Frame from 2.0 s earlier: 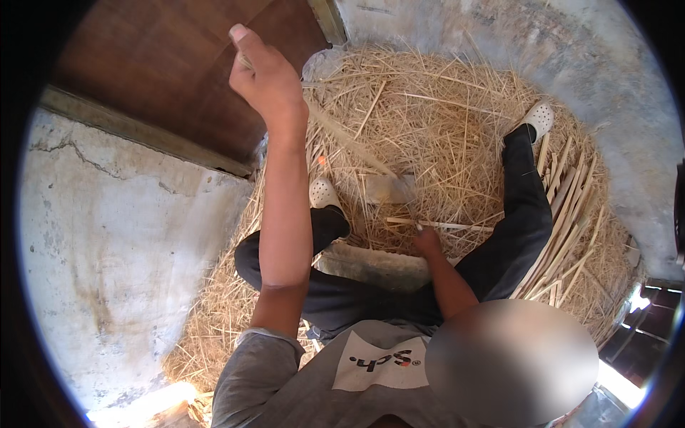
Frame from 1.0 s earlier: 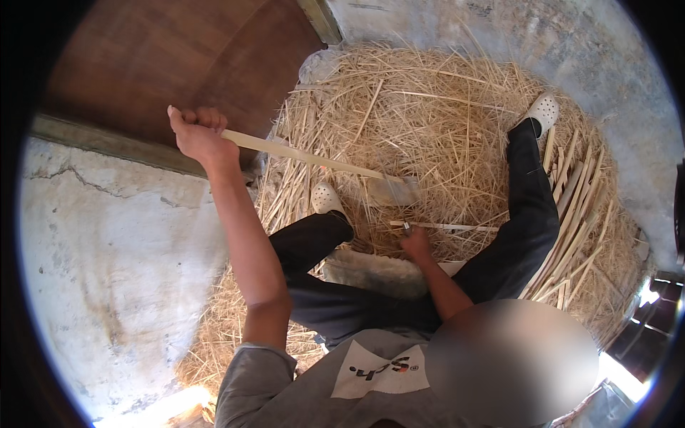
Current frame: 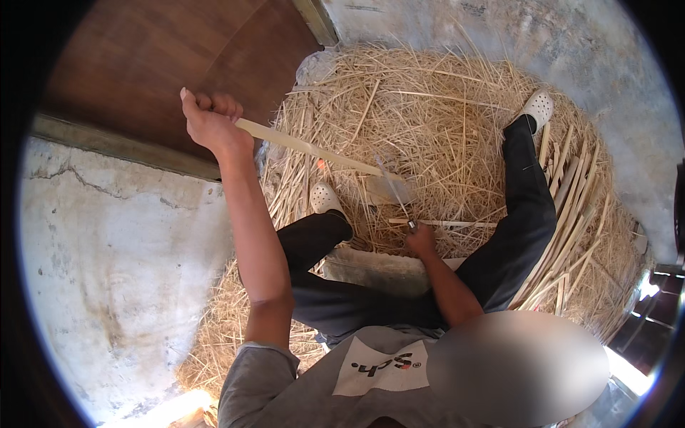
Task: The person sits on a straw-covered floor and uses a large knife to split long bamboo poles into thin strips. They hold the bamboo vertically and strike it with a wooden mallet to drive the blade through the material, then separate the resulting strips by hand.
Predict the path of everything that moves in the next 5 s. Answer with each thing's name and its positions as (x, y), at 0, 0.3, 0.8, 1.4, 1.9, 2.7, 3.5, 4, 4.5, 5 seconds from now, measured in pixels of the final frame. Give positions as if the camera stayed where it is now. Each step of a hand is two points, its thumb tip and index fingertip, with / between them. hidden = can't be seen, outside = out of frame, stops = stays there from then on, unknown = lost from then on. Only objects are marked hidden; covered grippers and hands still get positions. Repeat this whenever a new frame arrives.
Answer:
long bamboo strip: (305, 148) (317, 143) (322, 145) (316, 141) (319, 145) (318, 147) (321, 148) (304, 146) (299, 153) (298, 161)
large knife: (397, 195) (408, 197) (408, 197) (410, 202) (398, 196) (408, 197) stops
left hand: (187, 91)/(206, 111) (196, 75)/(215, 99) (199, 69)/(218, 100) (198, 65)/(218, 90) (202, 64)/(221, 89) (203, 66)/(222, 88) (202, 68)/(220, 93) (184, 82)/(200, 95) (175, 99)/(191, 110) (172, 119)/(186, 125)
right hand: (409, 229)/(414, 231) (417, 234)/(421, 236) (411, 233)/(415, 233) (415, 236)/(420, 235) (408, 230)/(414, 228) (416, 236)/(423, 238) (421, 237)/(424, 237) (421, 232)/(423, 232) (423, 235)/(426, 238) (421, 237)/(425, 237)

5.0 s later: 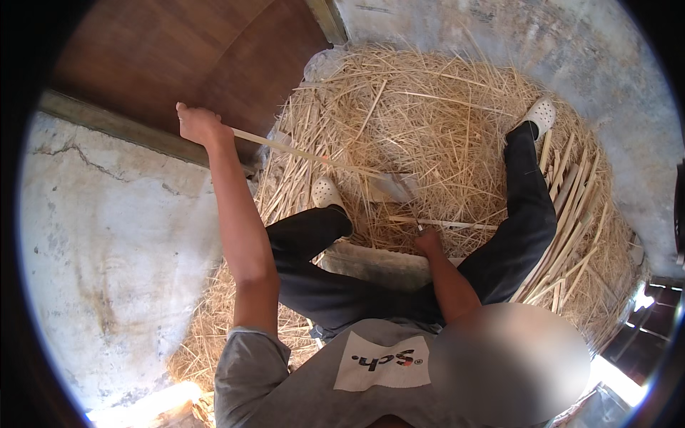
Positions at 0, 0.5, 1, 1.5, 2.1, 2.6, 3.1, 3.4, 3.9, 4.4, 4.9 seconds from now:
long bamboo strip: (303, 154) (300, 157) (297, 160) (288, 148) (299, 168) (290, 170) (293, 182) (288, 181) (289, 182) (289, 180) (290, 176)
large knife: (408, 198) (406, 196) (404, 195) (408, 192) (386, 188) (402, 192) (398, 194) stops
left hand: (180, 106)/(194, 112) (180, 111)/(196, 112) (178, 114)/(196, 115) (163, 115)/(181, 129) (174, 126)/(193, 147) (161, 159)/(184, 180) (162, 163)/(187, 181) (161, 162)/(182, 173) (163, 159)/(184, 171) (164, 151)/(186, 166) (167, 144)/(184, 148)
right hand: (419, 237)/(422, 236) (415, 234)/(420, 233) (417, 233)/(422, 232) (416, 227)/(418, 226) (405, 229)/(406, 225) (411, 230)/(411, 225) (412, 232)/(414, 231) (418, 238)/(424, 239) stops

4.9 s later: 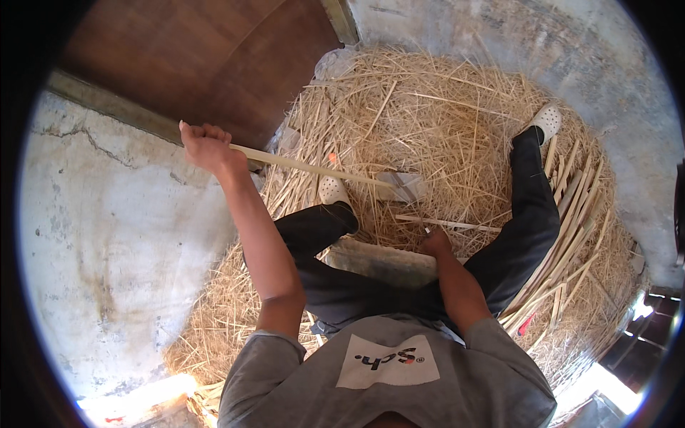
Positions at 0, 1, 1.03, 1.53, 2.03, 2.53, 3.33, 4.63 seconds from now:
long bamboo strip: (304, 166) (304, 143) (307, 145) (310, 148) (313, 146) (305, 140) (291, 164) (293, 160)
left hand: (183, 127)/(200, 132) (181, 96)/(197, 112) (185, 96)/(201, 111) (190, 98)/(209, 109) (194, 90)/(210, 101) (190, 83)/(205, 102) (172, 140)/(189, 154) (179, 129)/(194, 146)

